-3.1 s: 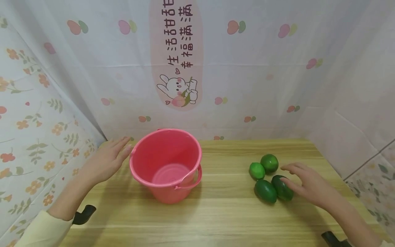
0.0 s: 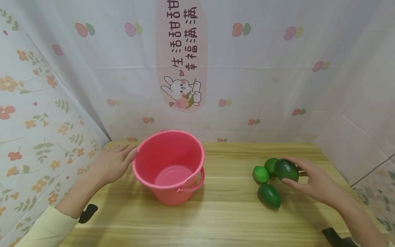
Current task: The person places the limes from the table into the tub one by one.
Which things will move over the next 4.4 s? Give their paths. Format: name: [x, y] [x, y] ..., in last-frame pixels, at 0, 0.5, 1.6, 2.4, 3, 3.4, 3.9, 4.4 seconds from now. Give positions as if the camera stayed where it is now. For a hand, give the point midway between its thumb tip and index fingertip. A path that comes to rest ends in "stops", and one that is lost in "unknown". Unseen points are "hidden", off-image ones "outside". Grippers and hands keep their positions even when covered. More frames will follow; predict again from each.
large dark green lime: [286, 172] [284, 168] [266, 158] [252, 151] [239, 148] [235, 147] [226, 145] [217, 144]
right hand: [286, 171] [283, 167] [267, 158] [252, 152] [240, 149] [236, 149] [226, 147] [217, 146]

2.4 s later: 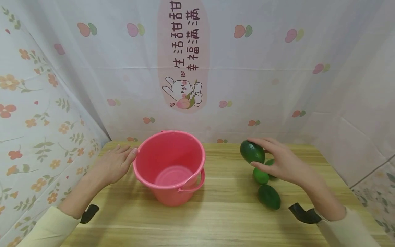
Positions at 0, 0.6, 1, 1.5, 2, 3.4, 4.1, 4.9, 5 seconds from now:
large dark green lime: [252, 152] [240, 149] [236, 148] [227, 146] [218, 144] [189, 146] [179, 170] stops
right hand: [253, 153] [241, 150] [237, 149] [227, 148] [218, 146] [187, 149] [192, 147] [228, 147] [231, 148]

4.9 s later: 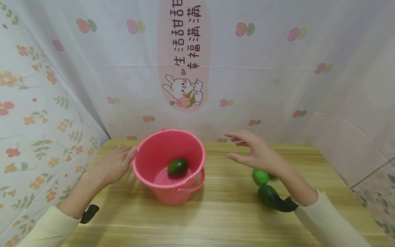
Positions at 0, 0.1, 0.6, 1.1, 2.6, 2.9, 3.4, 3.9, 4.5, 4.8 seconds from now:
right hand: [228, 147] [231, 148] [246, 150] [255, 152] [262, 188] [261, 194] stops

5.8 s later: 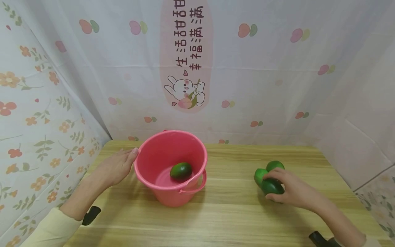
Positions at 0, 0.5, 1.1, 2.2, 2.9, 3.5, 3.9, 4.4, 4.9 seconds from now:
large dark green lime: [272, 188] [272, 184] [271, 179] [261, 168] [252, 161] [241, 156] [234, 153] [225, 149] [218, 146]
right hand: [266, 189] [266, 185] [264, 180] [257, 169] [250, 161] [238, 158] [231, 155] [222, 152] [215, 147]

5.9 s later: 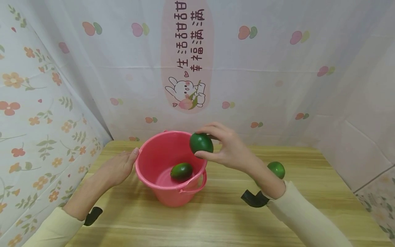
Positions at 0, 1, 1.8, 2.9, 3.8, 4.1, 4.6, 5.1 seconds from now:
large dark green lime: [201, 144] [163, 179] stops
right hand: [197, 146] [188, 148] [228, 149] [251, 167] [260, 178] stops

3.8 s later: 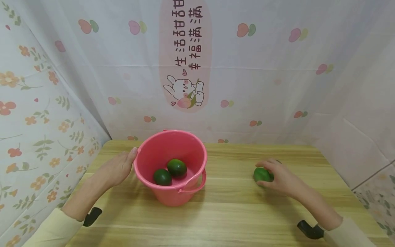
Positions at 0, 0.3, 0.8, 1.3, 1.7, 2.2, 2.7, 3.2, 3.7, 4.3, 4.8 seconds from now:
small bright green lime: [262, 176] [261, 177] [261, 176] [259, 176] [258, 176] [259, 174] [261, 170] [262, 168] [259, 165] [256, 162] [252, 157]
right hand: [259, 176] [259, 178] [260, 178] [259, 178] [257, 178] [257, 175] [260, 171] [259, 168] [257, 166] [255, 162] [250, 158]

